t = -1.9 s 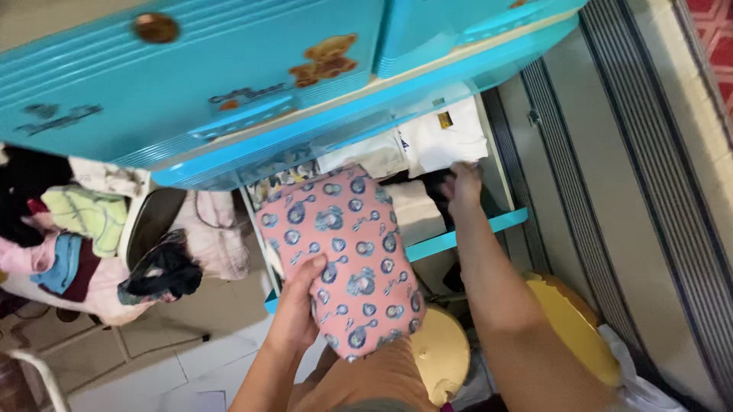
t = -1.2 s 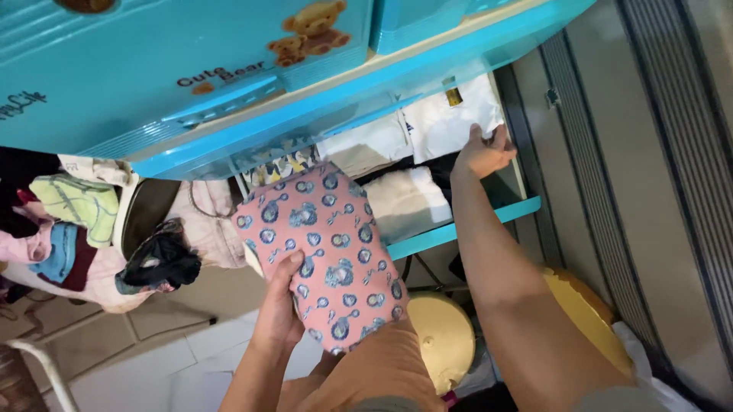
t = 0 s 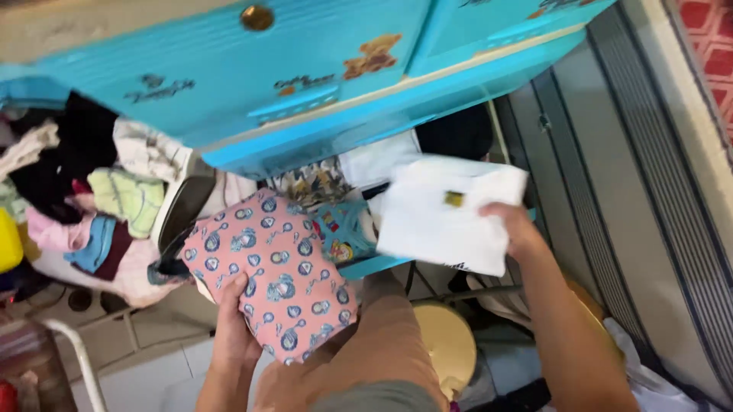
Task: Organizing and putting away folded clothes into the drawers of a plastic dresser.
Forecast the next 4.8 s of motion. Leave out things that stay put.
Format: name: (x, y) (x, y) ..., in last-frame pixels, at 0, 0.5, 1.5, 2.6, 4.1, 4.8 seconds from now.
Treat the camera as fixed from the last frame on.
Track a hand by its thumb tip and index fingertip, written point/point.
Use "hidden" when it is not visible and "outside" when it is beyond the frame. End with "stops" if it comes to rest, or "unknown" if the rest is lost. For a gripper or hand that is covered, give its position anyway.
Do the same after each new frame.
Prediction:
pink patterned folded garment: (270, 272) (261, 294) (334, 254) (463, 191) (462, 163) (462, 153)
white folded shirt with gold label: (449, 214) (404, 214) (416, 212) (423, 230) stops
left hand: (242, 277)/(260, 262) (233, 299)/(247, 289) (318, 258)/(328, 246) (470, 189)/(466, 187) (433, 137)/(442, 136) (449, 181)/(428, 153)
right hand: (482, 213)/(480, 193) (424, 197)/(429, 184) (395, 213)/(393, 208) (487, 192)/(481, 179) (471, 181)/(496, 175) (447, 166)/(465, 143)

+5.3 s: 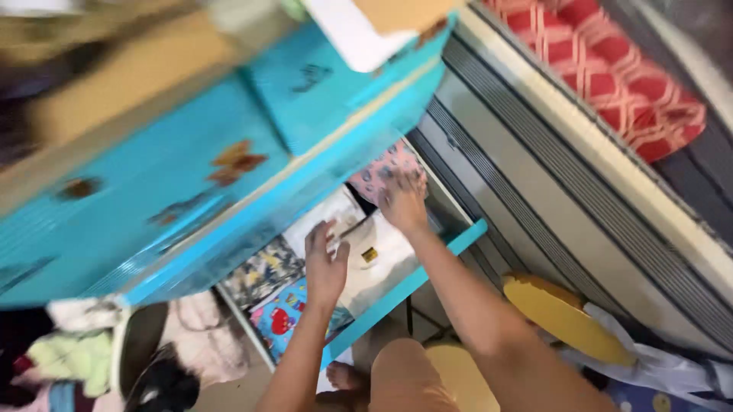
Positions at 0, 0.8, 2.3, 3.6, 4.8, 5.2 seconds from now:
pink patterned folded garment: (387, 172) (412, 151) stops
navy, red and white folded garment: hidden outside outside (308, 331) (398, 218) (391, 219)
left hand: (344, 242)/(333, 218) outside outside (277, 338)/(298, 315) (378, 210)/(373, 186) (356, 295)/(345, 251)
right hand: (382, 193)/(385, 172) outside outside (360, 303)/(349, 289) (401, 256)/(394, 236) (395, 258)/(367, 211)

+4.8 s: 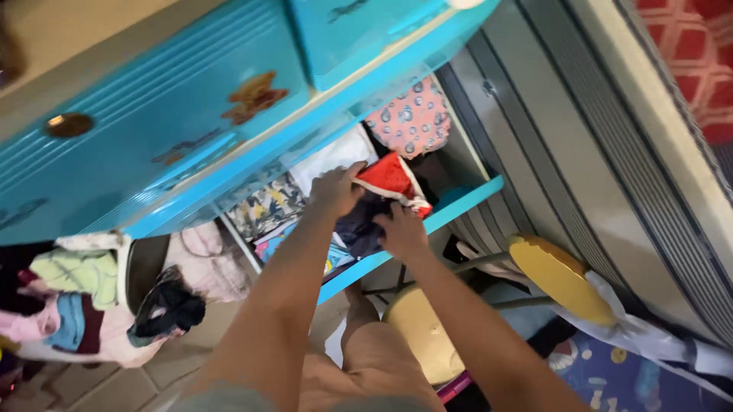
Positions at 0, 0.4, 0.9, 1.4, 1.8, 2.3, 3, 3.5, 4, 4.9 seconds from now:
navy, red and white folded garment: (381, 204) (372, 204) (352, 243) stops
black folded shirt with white tag: outside outside outside outside outside outside (265, 314) (232, 326) (244, 351) (259, 349)
camouflage folded garment: (268, 207) (268, 207) (268, 207) (268, 207) (268, 207) (268, 207) (268, 207) (268, 207) (268, 207) (260, 228)
left hand: (361, 190)/(360, 162) (323, 280)/(315, 235) (176, 356)/(133, 337) outside outside outside outside/(184, 391) outside/(173, 383) outside/(172, 406) outside/(203, 404)
right hand: (381, 242)/(377, 220) (372, 245)/(349, 190) (233, 342)/(210, 322) outside outside outside (215, 379)/(223, 352) (335, 250)/(326, 224) (277, 218)/(284, 200) (257, 216)/(260, 207)

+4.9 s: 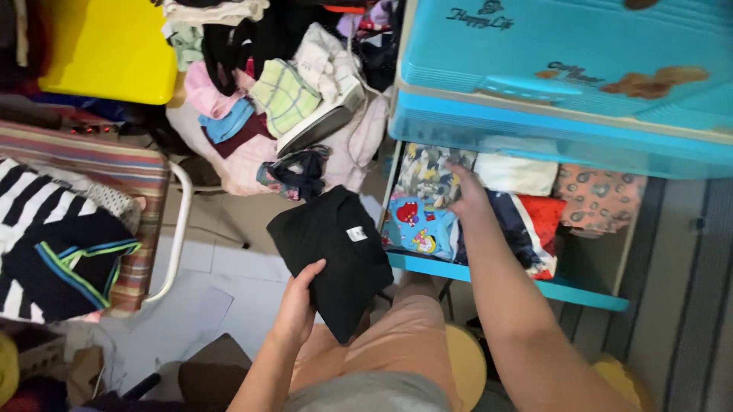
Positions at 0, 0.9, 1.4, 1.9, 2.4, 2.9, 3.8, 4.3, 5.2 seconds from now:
navy, red and white folded garment: (521, 232) (521, 232) (521, 232) (521, 232) (521, 232) (521, 232) (521, 232) (521, 232) (480, 220)
black folded shirt with white tag: (332, 259) (368, 268) (358, 321) (354, 317) (318, 321) (334, 326) hidden hidden hidden
camouflage folded garment: (433, 174) (372, 268) (365, 252) (341, 245) (272, 259) (299, 259) (320, 226) hidden hidden
grey folded garment with red and navy stripes: hidden (425, 172) (425, 172) (425, 172) (425, 172) (437, 167) (376, 234) (399, 245) (395, 240)
left hand: (320, 263)/(329, 259) (314, 259)/(351, 247) (350, 264)/(358, 257) (324, 255)/(337, 248) (256, 279)/(271, 267) (282, 273)/(301, 263) (343, 240)/(361, 236) (358, 246)/(370, 239) (355, 236)/(362, 226)
right hand: (446, 164)/(444, 159) (393, 279)/(392, 257) (492, 227)/(502, 198) (442, 204)/(442, 188) (400, 168)/(425, 142) (443, 154)/(435, 156) (367, 297)/(358, 261) (389, 319)/(376, 291) (501, 251)/(503, 231)

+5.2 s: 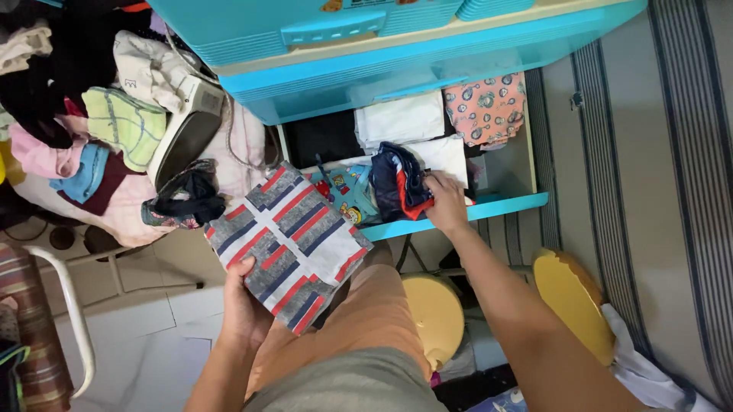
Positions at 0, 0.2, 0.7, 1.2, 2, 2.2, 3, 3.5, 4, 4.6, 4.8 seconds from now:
navy, red and white folded garment: (401, 181) (406, 182) (404, 178) (357, 177) (349, 164) (342, 161) (339, 149) (329, 146) (335, 143) stops
camouflage folded garment: hidden hidden hidden hidden (204, 253) (207, 252) (225, 220) (227, 214) (246, 195) (354, 193) (374, 190)
grey folded garment with red and navy stripes: (289, 246) (290, 248) (271, 266) (248, 293) (268, 263) (271, 260) (273, 252) (276, 255) (296, 234) (398, 221) (412, 205)
left hand: (248, 258)/(265, 240) (249, 261)/(262, 241) (235, 280)/(250, 258) (213, 311)/(233, 289) (240, 278)/(265, 261) (242, 277)/(263, 265) (242, 272)/(267, 257) (243, 271)/(267, 256) (267, 251)/(287, 235) (376, 231)/(382, 223) (394, 219)/(391, 215)
right hand: (430, 203)/(425, 184) (427, 197)/(436, 168) (416, 183)/(402, 183) (366, 182)/(359, 177) (359, 150)/(365, 154) (356, 148)/(358, 150) (358, 110)/(354, 106) (302, 156)/(300, 132) (338, 178)/(340, 168) (409, 211)/(427, 188) (404, 218)/(435, 180)

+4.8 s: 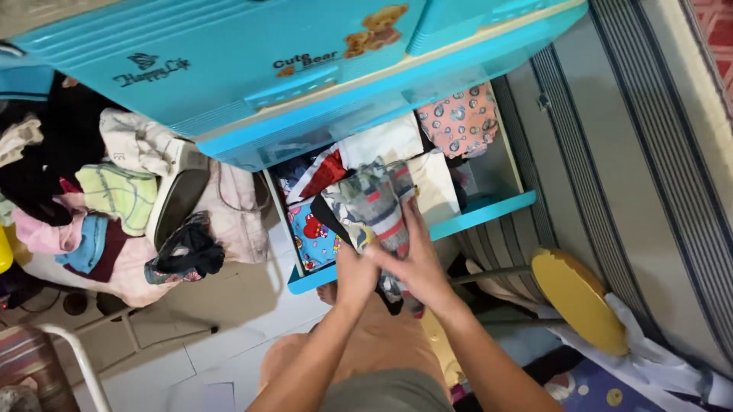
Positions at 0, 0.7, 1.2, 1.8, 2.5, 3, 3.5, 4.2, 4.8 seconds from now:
black folded shirt with white tag: (330, 220) (315, 314) (329, 335) (315, 246) (337, 228) (300, 251) (313, 255) (362, 238) (329, 212)
camouflage folded garment: (353, 212) (267, 261) (291, 276) (350, 245) (419, 216) (409, 190) (408, 195) (428, 189) (428, 189)
grey folded garment with red and navy stripes: (389, 223) (421, 161) (412, 201) (407, 203) hidden hidden hidden hidden hidden
left hand: (376, 238)/(373, 234) (265, 276)/(274, 266) (280, 295)/(287, 280) (327, 252)/(345, 243) (349, 246)/(354, 240) (298, 262)/(305, 256) (307, 266)/(314, 261) (330, 251)/(330, 224) (330, 293)/(318, 262)
right hand: (382, 238)/(409, 195) (427, 204)/(404, 174) (391, 233)/(389, 218) (353, 256)/(355, 215) (421, 214)/(414, 209) (406, 237)/(392, 205) (384, 227)/(377, 180) (383, 229)/(382, 225) (323, 259)/(293, 207)

